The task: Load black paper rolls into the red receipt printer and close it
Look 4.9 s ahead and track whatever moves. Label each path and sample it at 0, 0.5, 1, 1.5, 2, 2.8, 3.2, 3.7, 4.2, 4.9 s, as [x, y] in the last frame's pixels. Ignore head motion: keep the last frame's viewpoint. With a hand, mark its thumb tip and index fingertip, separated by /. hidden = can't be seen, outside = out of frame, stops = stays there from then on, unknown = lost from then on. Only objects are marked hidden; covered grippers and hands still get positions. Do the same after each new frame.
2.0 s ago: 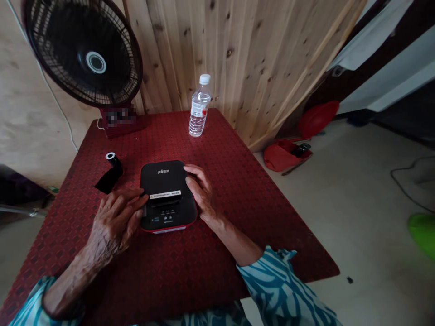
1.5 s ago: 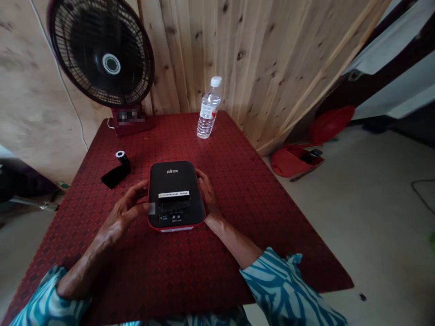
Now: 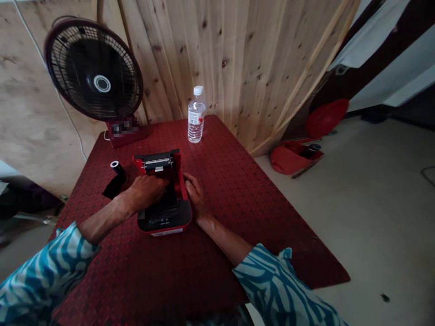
black paper roll: [118, 171] [118, 171] [118, 171] hidden hidden [108, 178] [164, 192] [162, 191] [164, 196] [161, 195]
black paper roll: [167, 195] [166, 193] [164, 191] [128, 168] [136, 173] stops
left hand: [162, 189]/[169, 188] [160, 193]/[169, 190] [159, 196]/[169, 187] [127, 168]/[129, 161] [134, 167]/[134, 161] [103, 175]/[113, 168] [164, 197]/[168, 184] [166, 191]/[171, 192] [162, 219]/[167, 204] [160, 221]/[168, 217]
right hand: [187, 182]/[181, 175] [187, 182]/[181, 174] [185, 182]/[180, 175] [186, 182]/[181, 176] [186, 183]/[181, 176] [185, 182]/[180, 176] [186, 181]/[179, 175] [186, 181]/[180, 175] [186, 182]/[180, 174] [183, 149]/[172, 150]

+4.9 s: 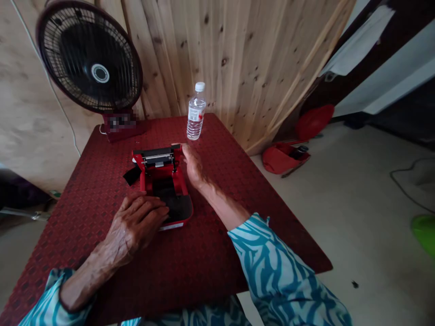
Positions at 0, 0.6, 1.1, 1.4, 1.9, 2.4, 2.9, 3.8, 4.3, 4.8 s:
black paper roll: [163, 187] [163, 187] [163, 187] [163, 187] [163, 187] [163, 187] [163, 187] [167, 188] [111, 170] [97, 158]
left hand: [162, 215]/[170, 211] [138, 207]/[146, 197] [138, 209]/[150, 198] [140, 202]/[140, 191] [143, 205]/[143, 184] [145, 204]/[145, 184] [144, 194]/[147, 184] [167, 191]/[176, 187] [112, 170]/[104, 164] [100, 160]/[93, 152]
right hand: [185, 143]/[174, 145] [186, 180]/[179, 179] [188, 183]/[182, 172] [187, 180]/[183, 171] stops

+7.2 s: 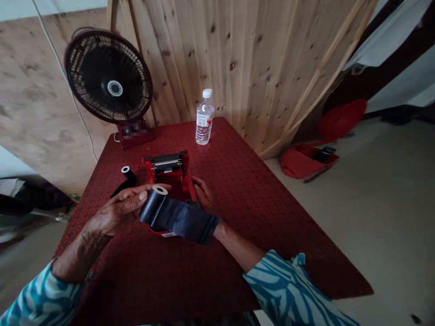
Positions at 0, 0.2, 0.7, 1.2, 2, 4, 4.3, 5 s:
red and black receipt printer: [171, 192] [171, 189] [171, 196] [170, 196] [172, 195] [175, 200] [175, 200] [172, 196]
black paper roll: [154, 205] [160, 209] [175, 192] [176, 196] [172, 195] stops
left hand: [149, 192]/[168, 188] [161, 199]/[174, 193] [173, 196]/[178, 191] [171, 202]/[172, 193] [172, 221]/[174, 221] [153, 210]/[154, 190] [153, 211]/[153, 190] [159, 200]/[164, 191]

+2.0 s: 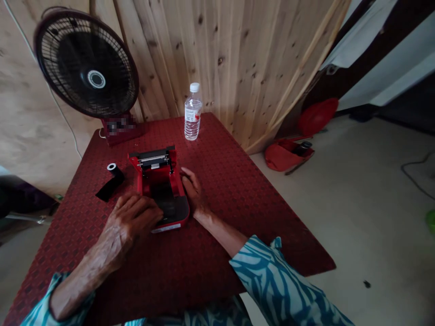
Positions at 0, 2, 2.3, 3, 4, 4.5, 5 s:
black paper roll: [160, 190] [160, 190] [160, 190] [160, 190] [156, 179] [126, 160] [130, 168]
left hand: [159, 216]/[163, 216] [141, 207]/[143, 187] [142, 208]/[142, 187] [147, 196]/[152, 187] [151, 187]/[157, 168] [127, 160]/[127, 155] [113, 158]/[114, 151]

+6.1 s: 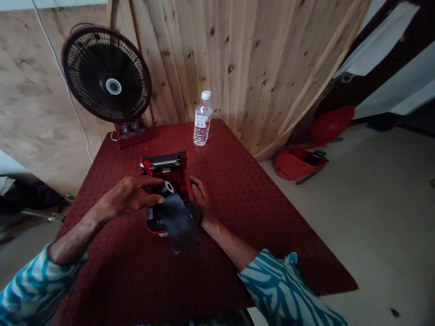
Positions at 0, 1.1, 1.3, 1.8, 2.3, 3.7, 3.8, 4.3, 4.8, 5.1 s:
black paper roll: [163, 192] [171, 196] stops
left hand: [160, 198]/[166, 185] [166, 217]/[171, 205] [168, 218]/[174, 215] [166, 234]/[172, 223] [160, 234]/[166, 219] [151, 210]/[153, 191] [151, 210]/[153, 191] [152, 211]/[152, 190] [145, 201]/[146, 191] [167, 191]/[173, 189]
right hand: [193, 185]/[187, 178] [193, 185]/[187, 177] [193, 185]/[187, 177] [193, 155]/[184, 151] [191, 186]/[186, 185] unknown

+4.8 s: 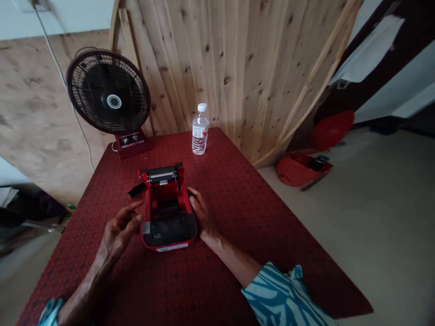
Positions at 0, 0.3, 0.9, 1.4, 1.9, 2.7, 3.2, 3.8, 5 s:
black paper roll: [168, 209] [169, 207] [160, 199] [118, 203] stops
black paper roll: [139, 187] [139, 187] [139, 187] [139, 187] [140, 186] [159, 205] [170, 206] [172, 209] [167, 205]
left hand: [142, 214]/[144, 203] [164, 203]/[170, 200] [151, 205]/[156, 188] [120, 203]/[117, 197] [140, 179]/[138, 178] [151, 209]/[155, 195] [168, 205]/[172, 205] [164, 221]/[167, 219] [165, 248]/[171, 235]
right hand: [191, 197]/[185, 188] [190, 197]/[185, 189] [190, 197]/[184, 188] [191, 196]/[185, 188] [191, 196]/[185, 188] [190, 194]/[184, 187] [190, 195]/[183, 187] [190, 195]/[184, 187] [190, 166]/[181, 162]

